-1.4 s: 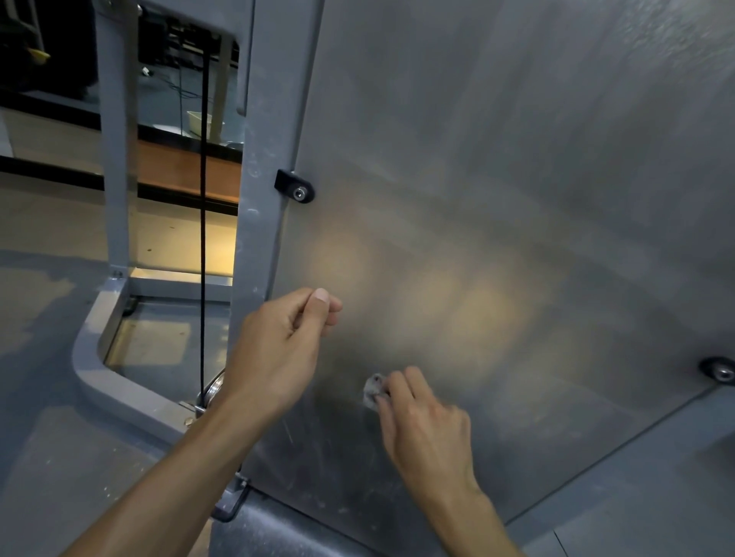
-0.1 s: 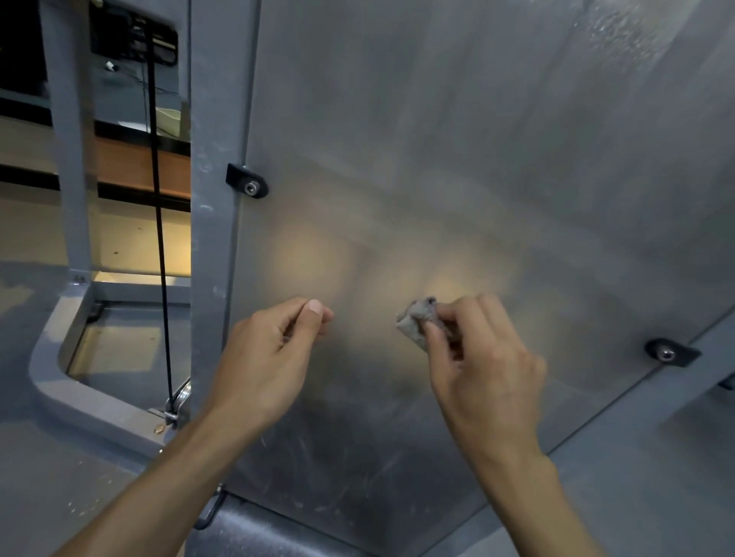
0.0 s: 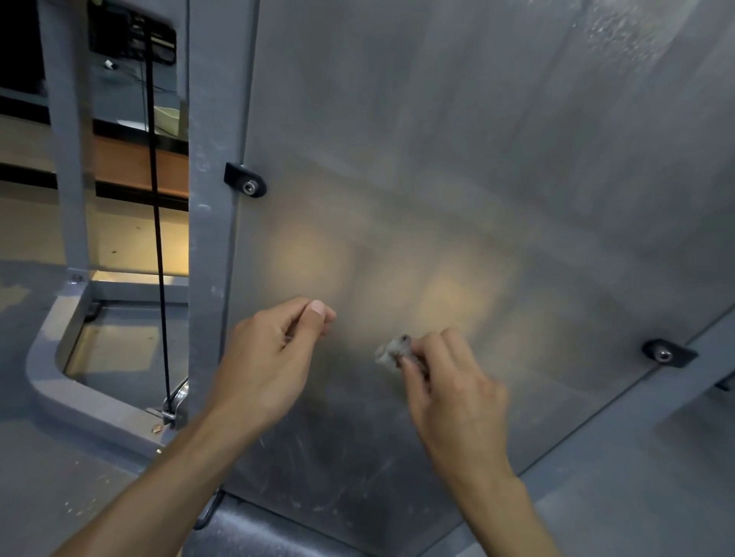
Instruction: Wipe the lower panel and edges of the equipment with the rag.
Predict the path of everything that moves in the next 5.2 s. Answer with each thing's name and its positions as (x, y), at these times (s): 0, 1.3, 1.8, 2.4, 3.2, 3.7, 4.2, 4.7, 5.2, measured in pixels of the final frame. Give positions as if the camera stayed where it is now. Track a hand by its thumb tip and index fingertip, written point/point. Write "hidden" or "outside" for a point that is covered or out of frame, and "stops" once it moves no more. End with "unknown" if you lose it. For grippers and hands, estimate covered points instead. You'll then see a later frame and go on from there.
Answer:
small rolled gray rag: (395, 353) (460, 353) (463, 362) (507, 354) (472, 428) (491, 433) (519, 427) (542, 426) (543, 427)
left hand: (314, 302)/(334, 319) (349, 319)/(362, 335) (366, 329)/(376, 345) (381, 337)/(390, 352) (397, 349)/(404, 365) (412, 356)/(420, 375) (426, 367)/(430, 386) (429, 369)/(435, 388) (433, 369)/(433, 387)
right hand: (404, 352)/(413, 360) (475, 353)/(482, 358) (479, 357)/(484, 369) (527, 348)/(541, 356) (485, 429)/(505, 437) (503, 441)/(526, 443) (534, 435)/(555, 439) (560, 436)/(570, 433) (558, 437)/(573, 438)

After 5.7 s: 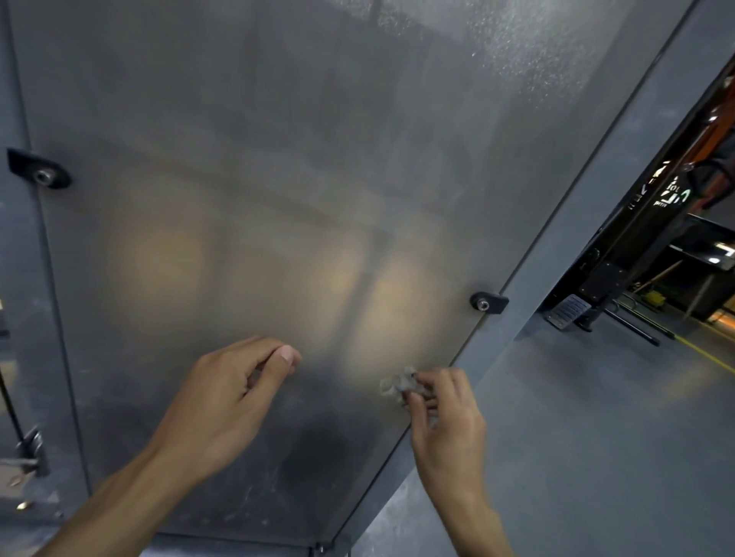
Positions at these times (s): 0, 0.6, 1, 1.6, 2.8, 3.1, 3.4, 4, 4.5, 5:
small rolled gray rag: (402, 387) (399, 450) (370, 510) (409, 391) (375, 451) (392, 417) (371, 437) (357, 428) (335, 449) (320, 441)
left hand: (290, 347)/(298, 368) (281, 348)/(289, 369) (272, 353)/(286, 367) (273, 355)/(288, 369) (288, 359)/(297, 373) (284, 360)/(293, 372) (281, 358)/(292, 371) (276, 356)/(283, 367) (260, 357)/(270, 364) (244, 359)/(256, 363)
right hand: (411, 394)/(415, 389) (404, 438)/(413, 454) (383, 496)/(374, 517) (419, 384)/(414, 390) (380, 447)/(389, 452) (398, 414)/(403, 422) (379, 431)/(386, 439) (365, 421)/(373, 433) (342, 442)/(352, 455) (328, 434)/(338, 449)

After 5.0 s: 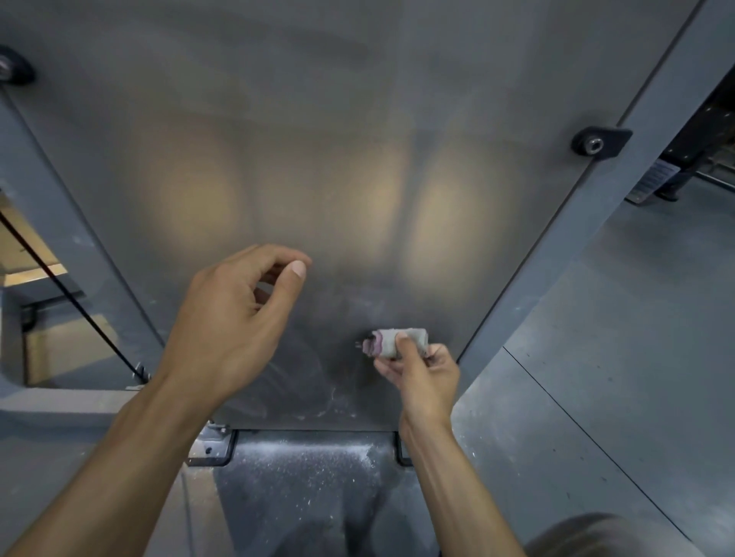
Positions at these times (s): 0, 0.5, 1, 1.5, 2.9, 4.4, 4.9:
small rolled gray rag: (394, 342) (389, 320) (378, 336) (370, 342) (330, 281) (271, 295) (254, 323)
left hand: (299, 264)/(312, 269) (286, 260)/(302, 259) (275, 255)/(286, 247) (274, 253)/(285, 246) (265, 250)/(281, 242) (72, 265)/(99, 214) (73, 269)/(107, 218)
right hand: (400, 335)/(414, 348) (397, 313)/(407, 328) (385, 327)/(397, 341) (377, 335)/(389, 348) (344, 273)/(351, 293) (284, 284)/(293, 298) (262, 314)/(270, 322)

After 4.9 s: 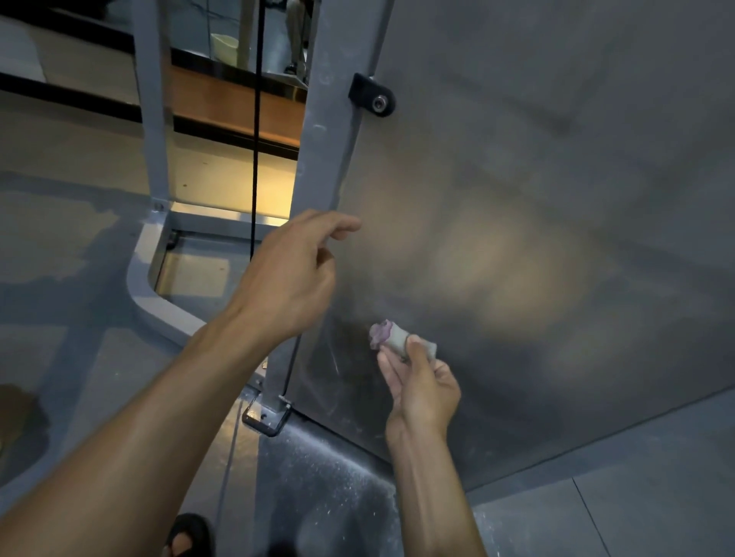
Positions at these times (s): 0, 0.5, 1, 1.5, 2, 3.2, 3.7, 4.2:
small rolled gray rag: (400, 340) (383, 330) (375, 325) (381, 294) (375, 273) (333, 273) (361, 206) (393, 238)
left hand: (319, 247)/(356, 218) (321, 244)/(357, 215) (318, 245)/(357, 216) (317, 241)/(354, 213) (298, 234)/(336, 204) (270, 225)/(314, 195) (264, 220)/(306, 183) (276, 229)/(322, 199)
right hand: (410, 335)/(413, 344) (389, 329)/(384, 332) (378, 327)/(377, 331) (381, 299)/(381, 307) (379, 278)/(376, 285) (325, 279)/(325, 283) (368, 217)/(365, 222) (406, 251)/(405, 253)

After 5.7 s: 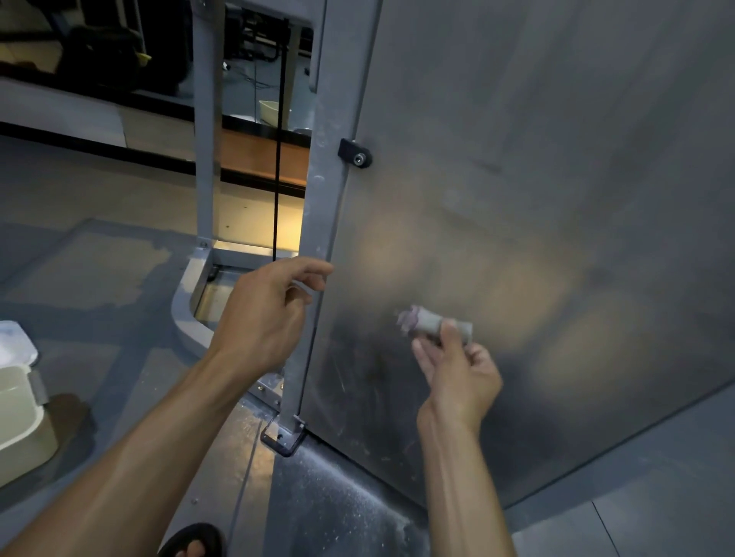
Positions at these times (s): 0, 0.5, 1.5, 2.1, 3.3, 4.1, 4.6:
small rolled gray rag: (433, 324) (407, 336) (323, 367) (332, 345) (331, 352) (332, 370) (334, 380)
left hand: (291, 290)/(330, 270) (319, 301)/(339, 282) (310, 371)/(322, 363) (315, 346)/(319, 343) (317, 350)/(323, 347) (328, 372)/(330, 361) (326, 379)/(331, 374)
right hand: (447, 324)/(449, 340) (416, 332)/(414, 341) (338, 403)/(330, 407) (368, 405)/(360, 406) (378, 419)/(369, 419) (381, 427)/(373, 430) (387, 431)/(377, 432)

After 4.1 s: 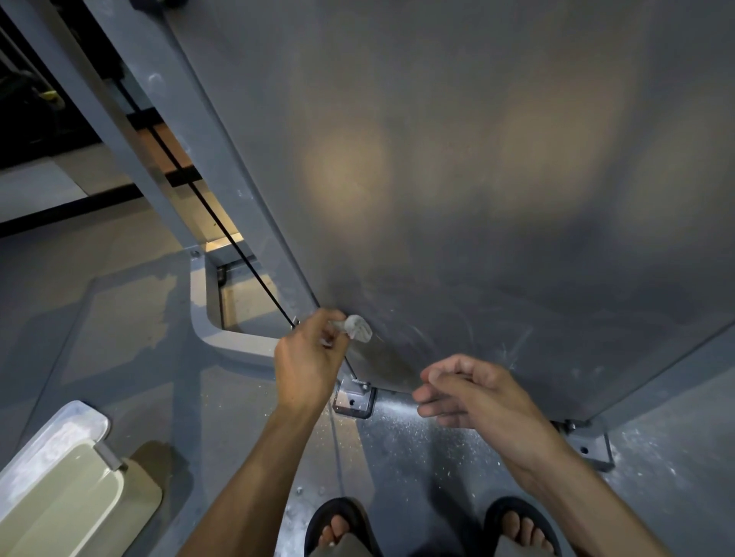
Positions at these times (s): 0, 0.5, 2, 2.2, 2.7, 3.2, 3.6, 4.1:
small rolled gray rag: (353, 328) (362, 338) (380, 283) (395, 331) (406, 307) (414, 265) (426, 317) (446, 334)
left hand: (349, 332)/(345, 320) (353, 340)/(354, 333) (374, 286)/(368, 281) (386, 334)/(382, 329) (395, 314)/(390, 309) (398, 270)/(398, 255) (411, 323)/(415, 311) (426, 342)/(435, 332)
right hand: (433, 374)/(424, 380) (442, 375)/(431, 381) (506, 321)/(507, 263) (501, 324)/(506, 269) (507, 324)/(507, 268) (512, 327)/(513, 272) (515, 328)/(515, 272) (525, 332)/(525, 275)

